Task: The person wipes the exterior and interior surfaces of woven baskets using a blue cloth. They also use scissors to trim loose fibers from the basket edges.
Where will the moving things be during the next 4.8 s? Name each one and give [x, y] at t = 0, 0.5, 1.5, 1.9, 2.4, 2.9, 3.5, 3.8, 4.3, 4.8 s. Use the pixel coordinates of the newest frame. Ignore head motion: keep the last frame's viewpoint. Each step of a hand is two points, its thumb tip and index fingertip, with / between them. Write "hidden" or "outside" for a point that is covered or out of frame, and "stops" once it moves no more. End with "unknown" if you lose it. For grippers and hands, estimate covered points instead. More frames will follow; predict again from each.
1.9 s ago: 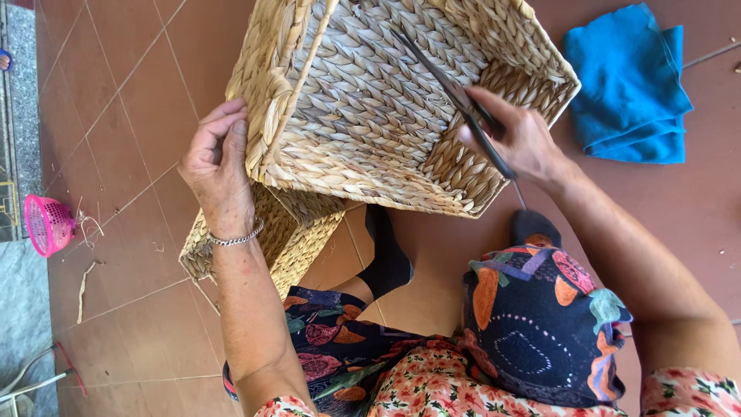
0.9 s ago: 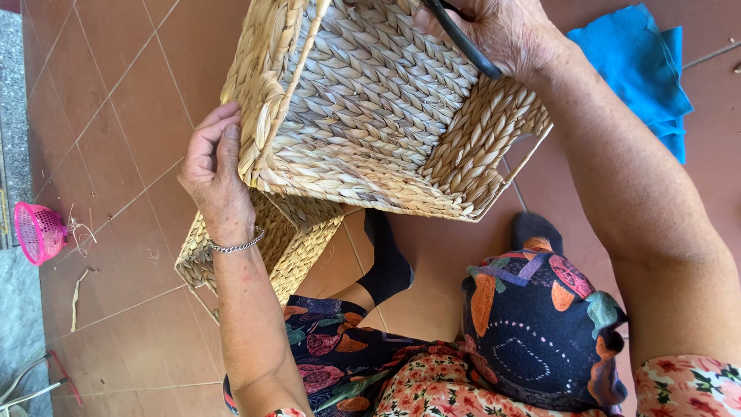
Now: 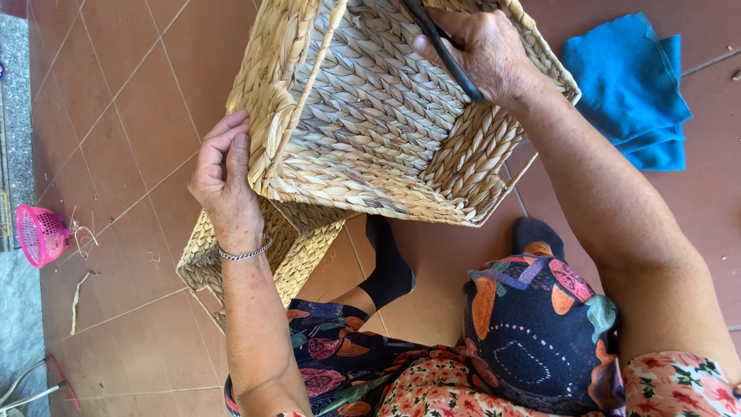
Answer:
woven basket with cut-out handles: [394, 98] [393, 100] [400, 93] [377, 83] [367, 95] [380, 88] [415, 79] [412, 72] [336, 54] [325, 33]
black scissors: [438, 44] [464, 87] [591, 205] [472, 210] [446, 221] [485, 191] [658, 218] [691, 199] outside outside
left hand: [242, 133]/[247, 127] [242, 133]/[247, 127] [315, 175]/[307, 170] [338, 177]/[329, 177] [337, 179]/[327, 179] [282, 158]/[267, 133] [424, 206]/[390, 140] [343, 156]/[359, 114] [238, 105]/[246, 68] [253, 91]/[247, 61]
right hand: [415, 47]/[429, 19] [455, 114]/[470, 67] [579, 266]/[621, 156] [532, 256]/[481, 180] [492, 250]/[439, 186] [515, 214]/[480, 145] [652, 234]/[683, 214] [670, 216]/[706, 201] [634, 68]/outside outside

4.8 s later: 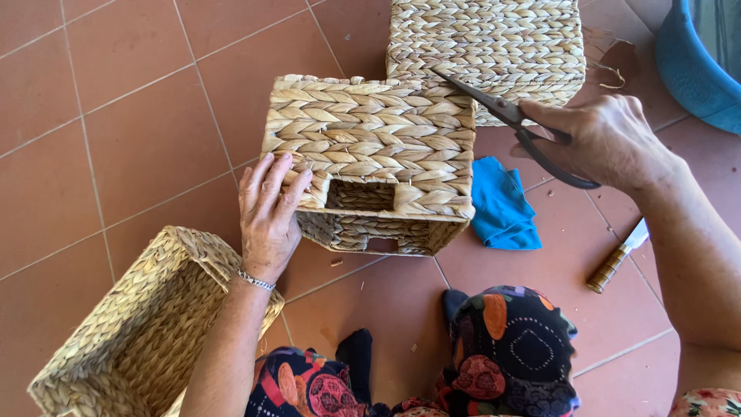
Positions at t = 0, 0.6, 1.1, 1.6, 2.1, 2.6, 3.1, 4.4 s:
woven basket with cut-out handles: [370, 160] [396, 149] [405, 170] [391, 182] [380, 173] [372, 164] [388, 168] [379, 179]
black scissors: [518, 120] [571, 242] [577, 280] [589, 287] stops
blue cloth: [501, 206] [501, 206] [501, 206] [506, 191] [521, 122] [435, 82] [352, 157] [420, 95]
left hand: [290, 194]/[308, 170] [351, 216]/[327, 169] [383, 236]/[341, 200] [393, 239]/[351, 211] [424, 222]/[393, 183] [386, 195]/[339, 151] [383, 206]/[283, 155] [383, 210]/[291, 159]
right hand: [530, 146]/[528, 111] [564, 261]/[584, 261] [550, 274]/[565, 261] [500, 201]/[507, 186] [526, 119]/[525, 96] [432, 83]/[431, 46] [378, 165]/[347, 144] [428, 96]/[422, 77]

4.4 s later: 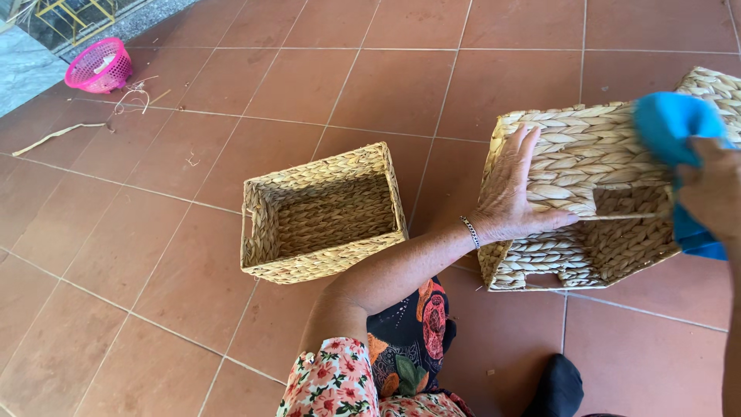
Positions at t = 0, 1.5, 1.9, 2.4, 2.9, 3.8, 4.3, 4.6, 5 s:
woven basket with cut-out handles: [596, 191] [616, 193] [619, 198] [616, 190] [573, 185] [583, 200] [583, 205] [587, 202] [580, 206]
blue cloth: [685, 156] [708, 191] outside outside outside [727, 263] [723, 264] [729, 261] [732, 268]
left hand: [571, 221]/[536, 129] [572, 226]/[525, 132] [566, 227]/[529, 136] [556, 223]/[554, 175] [550, 218]/[556, 205] [558, 193]/[559, 189] [566, 196]/[567, 188] stops
right hand: [681, 170]/[690, 150] [576, 197]/[582, 169] outside outside [732, 203]/outside [669, 230]/[699, 199] [670, 240]/[697, 208] [676, 241]/[704, 209] [675, 248]/[698, 215]

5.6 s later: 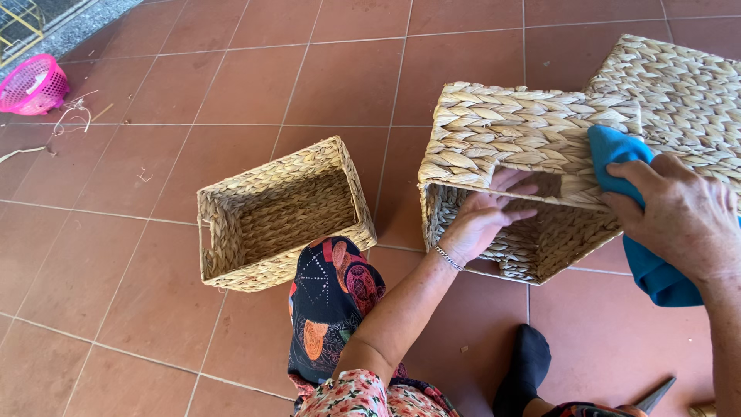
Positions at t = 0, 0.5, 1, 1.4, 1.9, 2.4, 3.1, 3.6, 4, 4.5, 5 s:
woven basket with cut-out handles: [529, 176] [506, 177] [500, 160] [499, 167] [477, 163] [430, 199] [421, 209] [436, 213] [421, 213] [430, 214] [425, 207]
blue cloth: [639, 218] [629, 216] [549, 197] [682, 194] [535, 222] [522, 263] [512, 285] [434, 178] [495, 231] [422, 186] [510, 255]
left hand: [506, 209]/[518, 179] [480, 190]/[490, 174] [472, 156]/[487, 160] [469, 161]/[478, 155] [436, 173]/[447, 167] [379, 200]/[383, 191] [334, 176]/[342, 181] [344, 171]/[349, 179] [341, 178]/[340, 186] [337, 177]/[335, 185] [337, 174]/[344, 183]
right hand: [609, 200]/[624, 171] [606, 189]/[602, 159] [533, 239]/[525, 202] [689, 186]/[671, 162] [543, 249]/[513, 221] [509, 249]/[509, 215] [514, 259]/[520, 247] [417, 204]/[428, 171] [495, 228]/[507, 215] [409, 203]/[425, 172] [510, 249]/[523, 237]

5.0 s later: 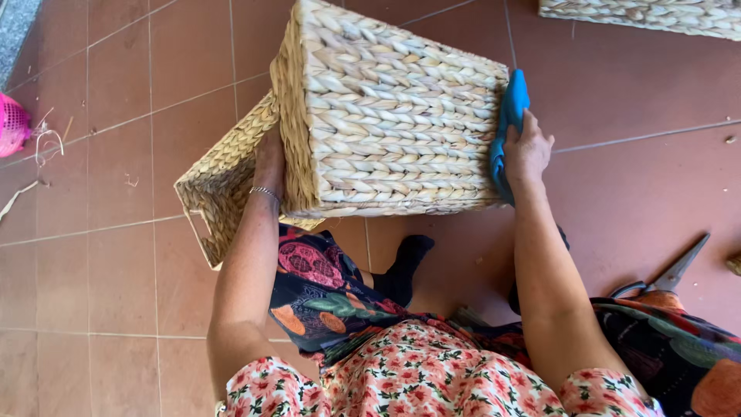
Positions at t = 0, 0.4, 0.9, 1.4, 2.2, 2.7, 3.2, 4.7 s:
woven basket with cut-out handles: [391, 116] [396, 118] [382, 119] [407, 121] [412, 136] [396, 133] [399, 131] [412, 129]
blue cloth: [509, 133] [339, 142] [516, 147] [359, 130] [376, 69] [523, 131] [338, 155] [540, 160]
left hand: [274, 119]/[291, 124] [277, 113]/[297, 118] [264, 115]/[268, 115] [285, 110]/[295, 113] [287, 123]/[293, 120] [288, 112]/[302, 116] [285, 110]/[300, 117] [285, 123]/[291, 118]
right hand: [507, 125]/[521, 106] [358, 180]/[351, 142] [519, 140]/[534, 129] [364, 163]/[368, 124] [374, 98]/[372, 66] [526, 124]/[538, 120] [346, 184]/[349, 150] [549, 137]/[547, 139]

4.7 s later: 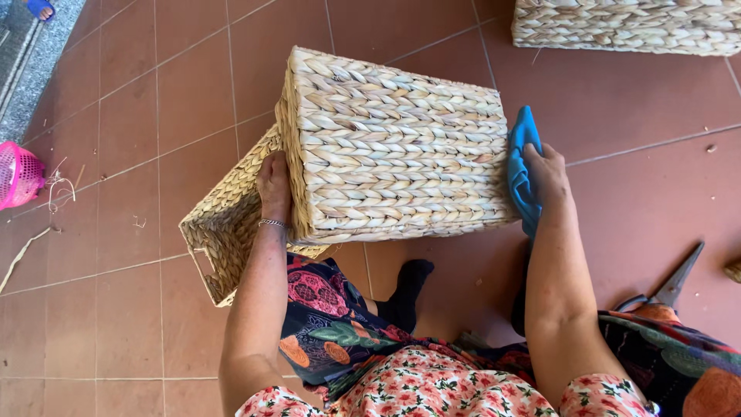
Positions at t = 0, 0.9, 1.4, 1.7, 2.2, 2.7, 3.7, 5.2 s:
woven basket with cut-out handles: [396, 151] [434, 116] [416, 123] [432, 118] [415, 119] [444, 113] [451, 118] [458, 123]
blue cloth: [521, 168] [535, 160] [552, 88] [387, 143] [545, 108] [338, 146] [373, 138] [401, 121]
left hand: [278, 155]/[283, 151] [290, 135]/[297, 121] [303, 133]/[298, 119] [306, 133]/[303, 113] [320, 139]/[285, 90] [315, 139]/[302, 113] [319, 134]/[326, 121] [338, 152]/[304, 104]
right hand: [525, 146]/[526, 148] [547, 137]/[550, 126] [553, 80]/[563, 76] [387, 166]/[384, 136] [548, 91]/[568, 74] [360, 179]/[336, 141] [359, 182]/[356, 132] [391, 146]/[388, 110]

